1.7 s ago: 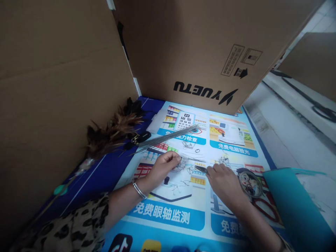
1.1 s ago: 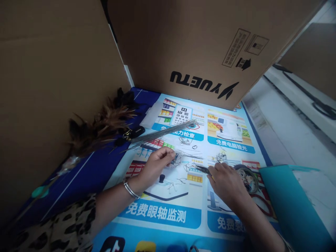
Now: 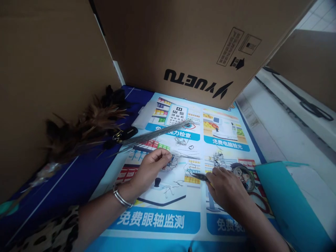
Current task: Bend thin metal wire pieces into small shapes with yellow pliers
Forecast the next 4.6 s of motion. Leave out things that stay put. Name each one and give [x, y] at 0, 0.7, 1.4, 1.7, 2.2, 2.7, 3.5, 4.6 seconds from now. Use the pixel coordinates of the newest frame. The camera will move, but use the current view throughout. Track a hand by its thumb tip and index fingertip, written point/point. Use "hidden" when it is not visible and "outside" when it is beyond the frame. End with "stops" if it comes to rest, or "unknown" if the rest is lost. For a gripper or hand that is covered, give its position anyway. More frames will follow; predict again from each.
yellow-handled needle-nose pliers: [203, 178] [205, 174] [204, 175] [200, 170] [194, 178] [190, 186] [178, 191] [178, 195]
right hand: [210, 181]/[210, 181] [210, 177]/[210, 176] [210, 178]/[210, 177] [208, 174]/[207, 173] [200, 182]/[198, 179] [197, 188]/[196, 186] [189, 192]/[185, 190] [185, 200]/[186, 199]

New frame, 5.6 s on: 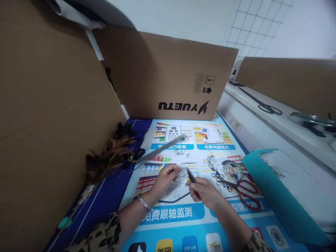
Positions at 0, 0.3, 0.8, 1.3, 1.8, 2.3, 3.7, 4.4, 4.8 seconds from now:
yellow-handled needle-nose pliers: [192, 179] [191, 180] [193, 183] [195, 176] [191, 179] [195, 177] [203, 179] stops
tangled bunch of thin bent wire pieces: [181, 176] [181, 177] [181, 180] [179, 179] [178, 183] [179, 181] [183, 172] [180, 169] [179, 168]
left hand: [179, 170]/[181, 171] [180, 169]/[181, 175] [181, 171]/[180, 176] [179, 171]/[179, 177] [180, 174]/[179, 180] [181, 172]/[181, 177] [179, 170]/[180, 167] [176, 168]/[176, 161] [172, 164]/[174, 164]
right hand: [192, 184]/[188, 185] [191, 185]/[187, 186] [191, 186]/[188, 185] [202, 179]/[197, 172] [199, 182]/[193, 175] [201, 178]/[197, 172] [201, 180]/[199, 178] stops

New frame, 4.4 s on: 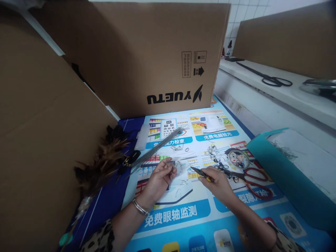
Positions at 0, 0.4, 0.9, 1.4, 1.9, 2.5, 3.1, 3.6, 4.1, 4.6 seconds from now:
yellow-handled needle-nose pliers: [204, 176] [204, 175] [205, 174] [208, 183] [207, 179] [207, 175] [202, 180] [203, 177] [212, 169] [225, 148]
tangled bunch of thin bent wire pieces: [177, 168] [176, 167] [180, 169] [182, 172] [182, 171] [183, 175] [186, 180] [181, 178] [183, 183] [180, 172]
left hand: [172, 168]/[171, 160] [167, 164]/[170, 163] [175, 171]/[173, 173] [176, 173]/[174, 172] [177, 172]/[176, 166] [179, 176]/[179, 170] [182, 181]/[182, 175] [179, 175]/[179, 172] [180, 173]/[182, 173] [175, 158]/[180, 160]
right hand: [202, 178]/[200, 174] [202, 177]/[200, 174] [204, 177]/[201, 173] [213, 186]/[208, 183] [212, 180]/[207, 176] [208, 178]/[204, 174] [199, 183]/[197, 182] [199, 180]/[196, 177] [208, 173]/[202, 169] [218, 157]/[210, 151]

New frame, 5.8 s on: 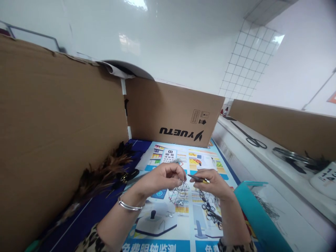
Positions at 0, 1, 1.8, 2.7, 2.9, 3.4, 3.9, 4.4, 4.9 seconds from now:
yellow-handled needle-nose pliers: [200, 180] [196, 177] [196, 176] [201, 176] [198, 176] [198, 175] [199, 172] [196, 176] [196, 175]
tangled bunch of thin bent wire pieces: [180, 193] [180, 192] [181, 190] [180, 188] [180, 188] [180, 186] stops
left hand: [183, 183]/[182, 181] [179, 181]/[181, 183] [180, 179]/[181, 182] [177, 177]/[180, 180] [176, 177]/[180, 180] [176, 175]/[179, 177] stops
right hand: [195, 185]/[191, 182] [192, 181]/[189, 179] [192, 178]/[189, 176] [199, 178]/[194, 174] [199, 178]/[194, 175] [199, 177]/[194, 174] [205, 175]/[200, 170] [202, 178]/[197, 176] [202, 179]/[197, 175]

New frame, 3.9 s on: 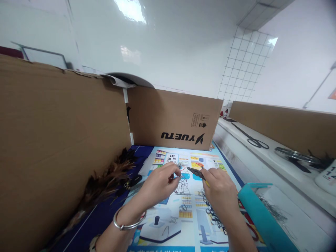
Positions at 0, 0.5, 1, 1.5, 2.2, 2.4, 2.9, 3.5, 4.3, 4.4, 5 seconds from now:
yellow-handled needle-nose pliers: [200, 175] [197, 179] [197, 178] [195, 180] [197, 179] [196, 179] [197, 178] stops
left hand: [177, 177]/[179, 178] [177, 178]/[180, 180] [178, 178]/[180, 179] [179, 179]/[180, 181] [179, 178]/[180, 180] [178, 177]/[180, 179] [178, 176]/[179, 179] [178, 177]/[178, 179] [177, 176]/[178, 177] [177, 176]/[178, 177] [181, 173]/[185, 175]
right hand: [206, 177]/[201, 172] [203, 181]/[198, 179] [203, 182]/[198, 178] [201, 182]/[196, 180] [202, 181]/[197, 178] [200, 181]/[196, 178] [201, 181]/[197, 177] [200, 180]/[196, 176] [201, 180]/[198, 178] stops

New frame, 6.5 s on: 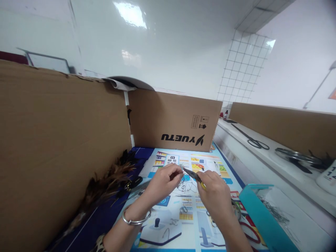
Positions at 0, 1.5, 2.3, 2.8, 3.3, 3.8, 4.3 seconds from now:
right hand: [200, 180]/[197, 177] [198, 181]/[194, 177] [197, 180]/[194, 178] [196, 179]/[193, 175] stops

